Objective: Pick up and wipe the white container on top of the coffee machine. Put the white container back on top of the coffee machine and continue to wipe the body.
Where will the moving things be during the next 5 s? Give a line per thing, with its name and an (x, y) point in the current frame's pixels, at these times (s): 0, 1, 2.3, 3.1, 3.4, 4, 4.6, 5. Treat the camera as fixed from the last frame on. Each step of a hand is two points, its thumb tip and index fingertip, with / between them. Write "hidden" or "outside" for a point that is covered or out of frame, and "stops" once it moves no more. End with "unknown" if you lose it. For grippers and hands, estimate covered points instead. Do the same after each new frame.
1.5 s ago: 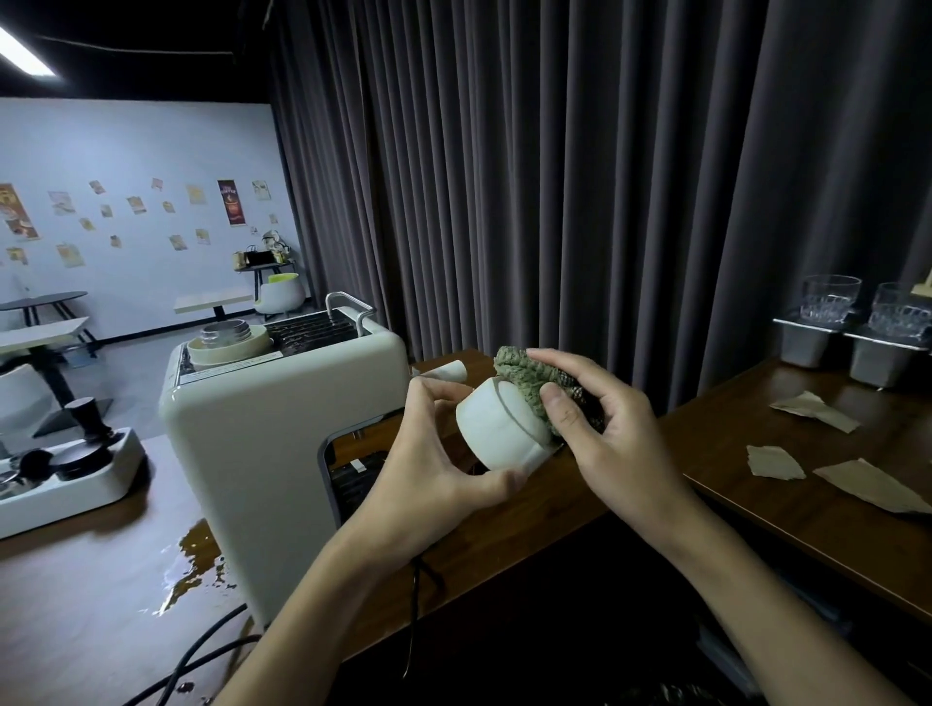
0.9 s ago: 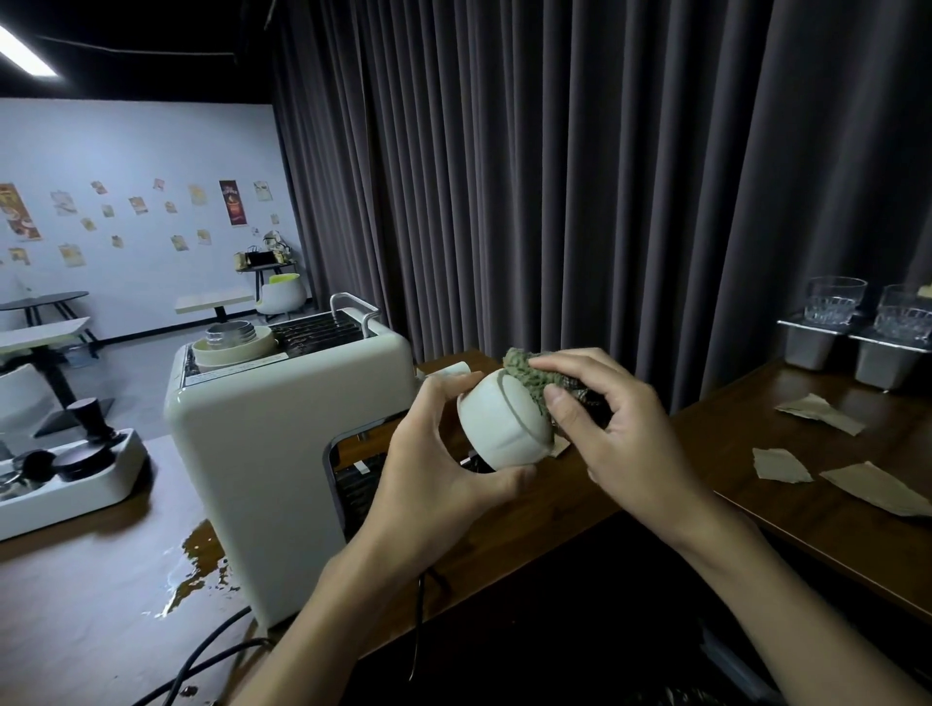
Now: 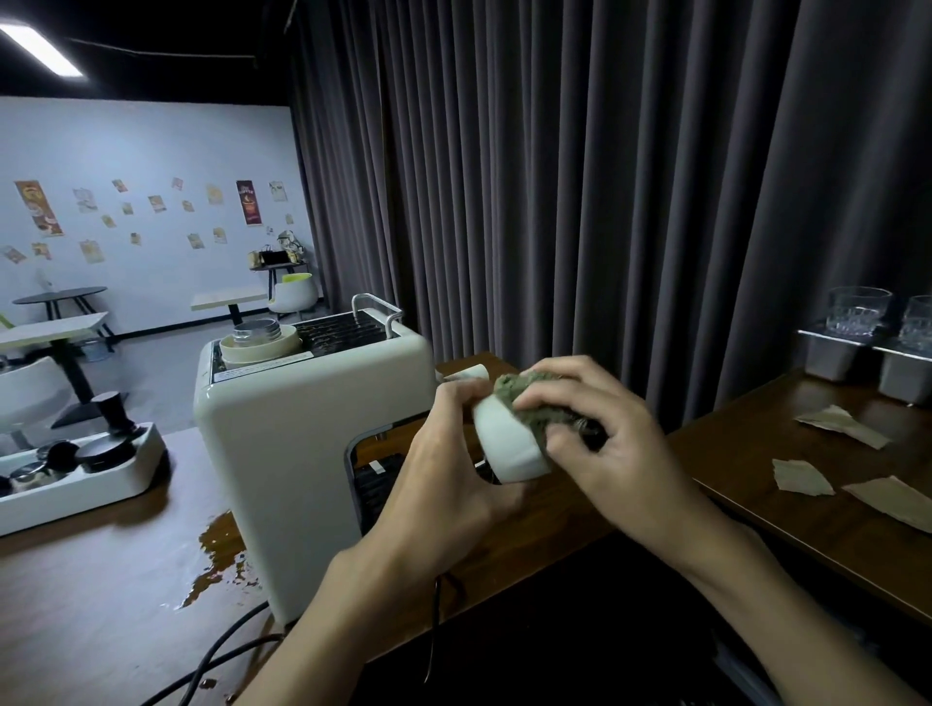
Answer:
white round container: (508, 438) (496, 403) (421, 410) (239, 308) (244, 311) (254, 314) stops
green knitted cloth: (536, 403) (537, 370) (459, 358) (349, 313) (353, 322) stops
left hand: (534, 490)/(496, 388) (520, 434)/(488, 343) (452, 467)/(417, 360) (271, 305)/(225, 279) (281, 311)/(224, 293) (293, 323)/(229, 289) (278, 318)/(199, 273) (267, 326)/(196, 268)
right hand: (542, 425)/(507, 401) (532, 410)/(498, 371) (436, 376)/(425, 322) (335, 325)/(326, 303) (337, 332)/(330, 308) stops

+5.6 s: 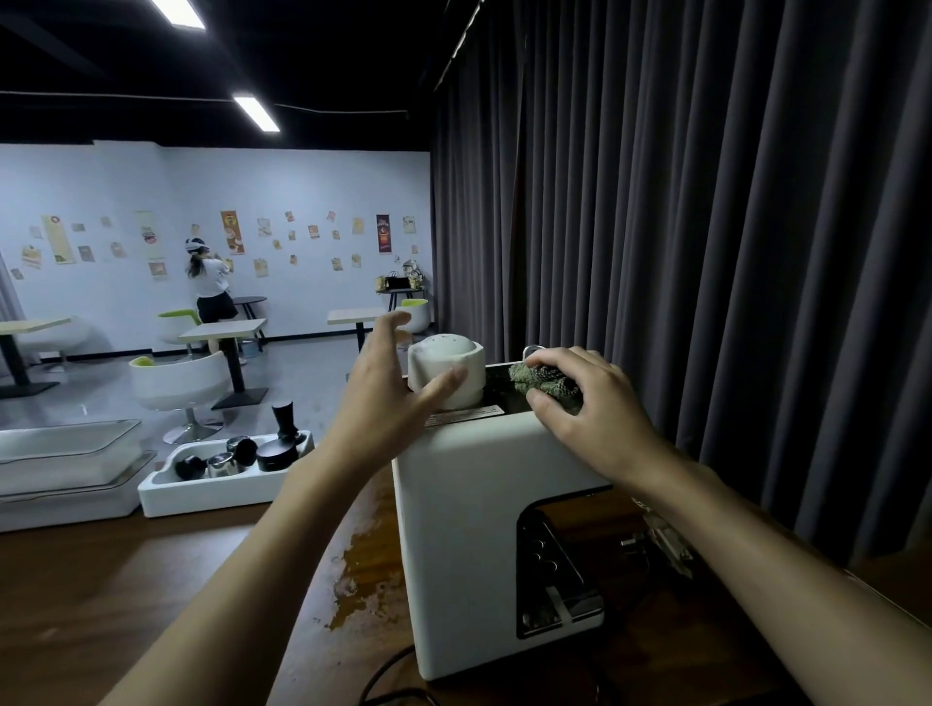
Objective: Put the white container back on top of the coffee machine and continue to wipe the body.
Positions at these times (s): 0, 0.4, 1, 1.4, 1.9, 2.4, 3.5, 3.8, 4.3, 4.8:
green knitted cloth: (543, 383) (544, 383) (544, 384) (544, 384) (545, 384) (543, 384) (543, 385) (537, 390) (530, 375) (507, 369)
left hand: (462, 369)/(412, 310) (444, 367)/(409, 309) (440, 364)/(403, 310) (435, 371)/(393, 313) (465, 379)/(425, 328) (445, 377)/(398, 322) (471, 377)/(431, 324) (491, 401)/(455, 339) stops
right hand: (530, 391)/(524, 365) (530, 390)/(524, 365) (531, 391)/(525, 365) (529, 391)/(523, 366) (531, 391)/(525, 365) (530, 391)/(524, 366) (527, 389)/(522, 363) (538, 367)/(518, 350) (517, 366)/(504, 351) (507, 357)/(491, 350)

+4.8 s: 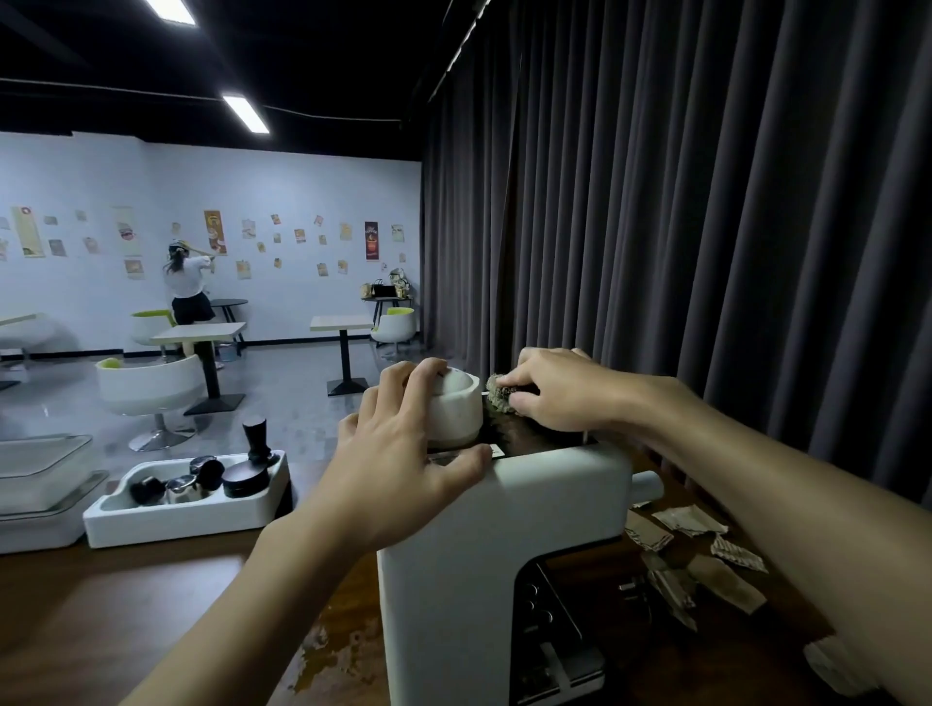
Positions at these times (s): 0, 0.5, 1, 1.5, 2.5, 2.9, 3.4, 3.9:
green knitted cloth: (505, 399) (521, 422) (495, 393) (525, 428) (523, 441) (532, 445) (561, 492) (521, 504)
white coffee machine: (492, 550) (492, 550) (492, 550) (492, 550) (482, 559) (488, 561) (509, 590) (519, 597)
left hand: (491, 450)/(454, 365) (478, 445)/(455, 368) (476, 445)/(456, 367) (470, 457)/(443, 364) (422, 542)/(394, 383) (438, 556)/(417, 389) (518, 564)/(452, 400) (531, 563)/(434, 406)
right hand: (506, 386)/(487, 376) (516, 423)/(490, 397) (496, 390)/(460, 383) (520, 428)/(485, 408) (532, 444)/(490, 421) (539, 448)/(498, 424) (574, 511)/(523, 476) (533, 524)/(494, 489)

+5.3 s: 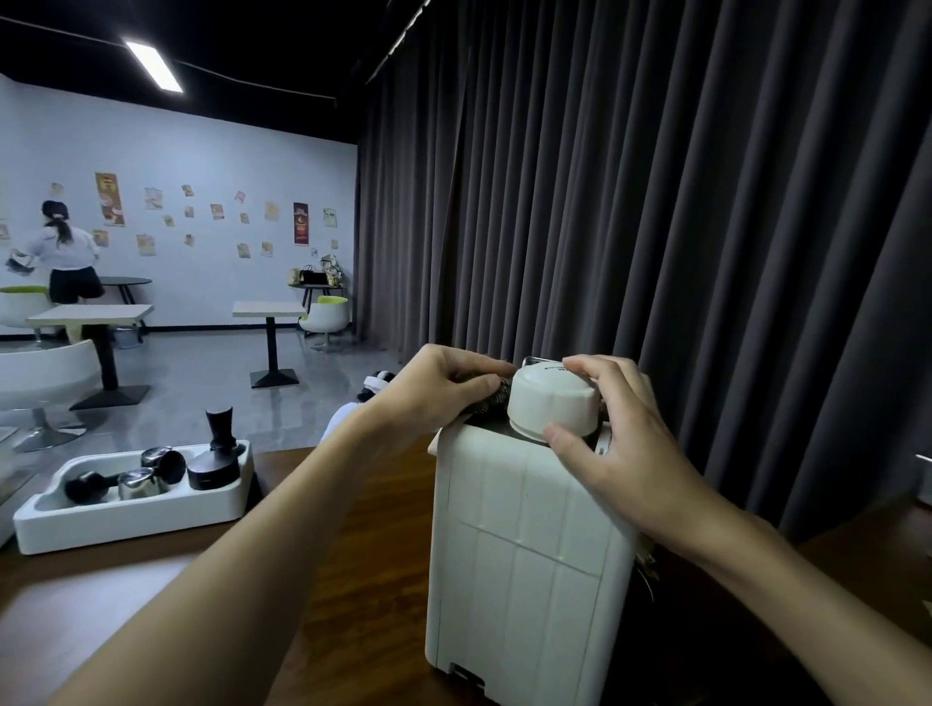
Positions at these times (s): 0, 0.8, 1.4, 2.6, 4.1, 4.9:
green knitted cloth: (491, 396) (485, 415) (494, 425) (463, 428) (619, 431) (602, 418)
white coffee machine: (530, 544) (536, 562) (534, 560) (512, 539) (499, 518) (507, 510)
left hand: (490, 378)/(508, 363) (489, 422)/(494, 417) (507, 432)/(501, 410) (479, 441)/(469, 404) (603, 393)/(574, 401) (544, 403)/(520, 399)
right hand: (549, 429)/(556, 365) (565, 472)/(569, 363) (583, 534)/(590, 388) (481, 524)/(504, 426) (623, 443)/(613, 398) (606, 426)/(605, 395)

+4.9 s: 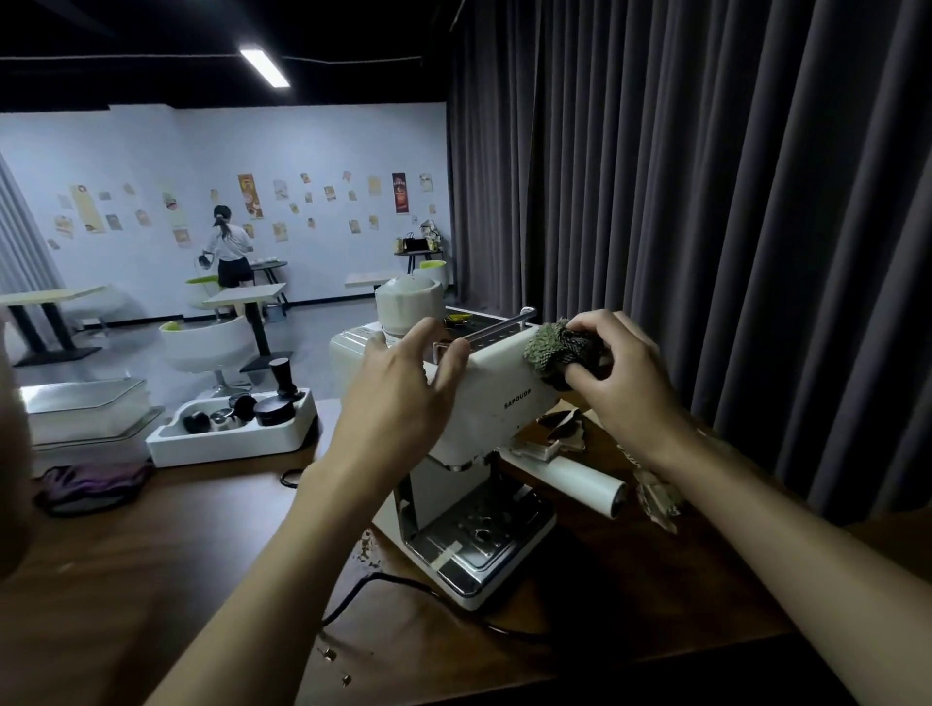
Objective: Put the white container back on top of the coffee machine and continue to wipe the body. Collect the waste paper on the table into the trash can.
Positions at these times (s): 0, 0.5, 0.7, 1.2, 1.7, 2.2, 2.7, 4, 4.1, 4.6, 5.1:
green knitted cloth: (561, 354) (445, 394) (372, 416) (482, 421) (434, 442) (462, 436) (477, 434) (452, 393) (464, 390) (532, 470) (545, 525)
white coffee machine: (451, 444) (426, 450) (431, 458) (432, 453) (420, 441) stops
left hand: (463, 337)/(454, 336) (384, 334)/(393, 359) (365, 328)/(384, 358) (383, 363)/(384, 333) (367, 397)/(362, 332) (366, 402)/(362, 332) (367, 394)/(364, 330) (365, 386)/(356, 332) (366, 387)/(358, 331) (406, 428)/(416, 406) (543, 582)/(565, 574)
right hand: (567, 363)/(562, 329) (463, 414)/(439, 386) (386, 419)/(362, 410) (495, 440)/(476, 408) (446, 459)/(424, 428) (420, 450)/(448, 408) (463, 429)/(459, 404) (442, 395)/(439, 363) (457, 393)/(451, 364) (522, 474)/(519, 445) (555, 589)/(557, 555)

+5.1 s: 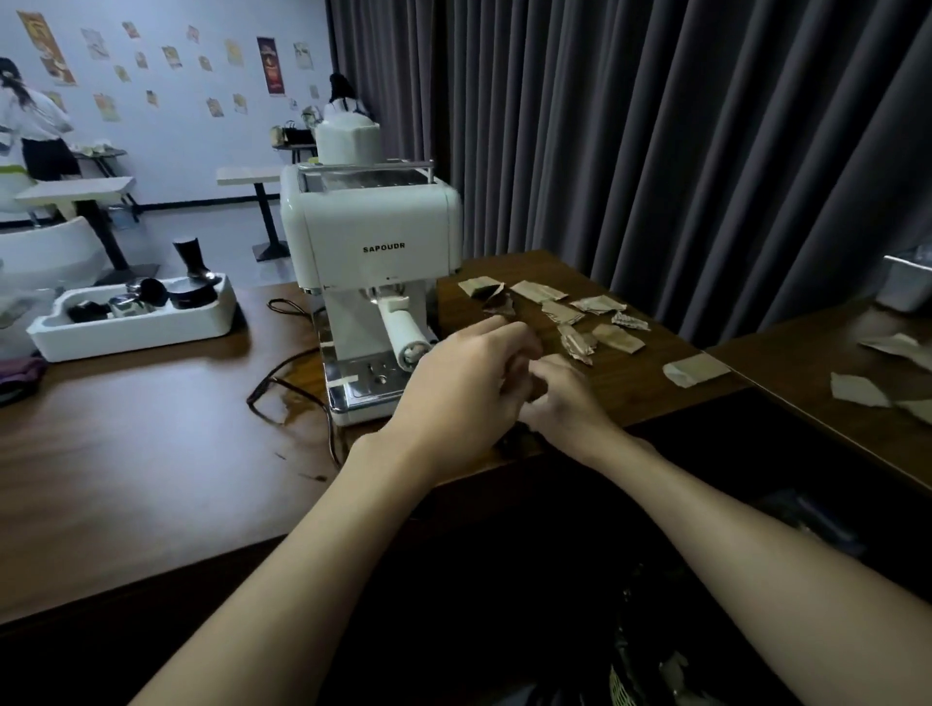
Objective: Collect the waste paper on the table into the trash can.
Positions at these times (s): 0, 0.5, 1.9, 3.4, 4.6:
green knitted cloth: (498, 355) (505, 397) stops
trash can with black liner: (692, 648) (692, 648) (787, 554) (727, 509) (739, 502)
small brown paper scrap: (617, 338) (617, 338) (617, 338) (617, 338) (644, 374)
left hand: (521, 362)/(537, 355) (640, 535)/(647, 529) (723, 445)/(683, 400) (635, 425)/(630, 397) (639, 425)/(632, 395)
right hand: (511, 399)/(509, 377) (687, 502)/(671, 489) (767, 423)/(762, 429) (701, 351)/(696, 348) (653, 371)/(656, 356)

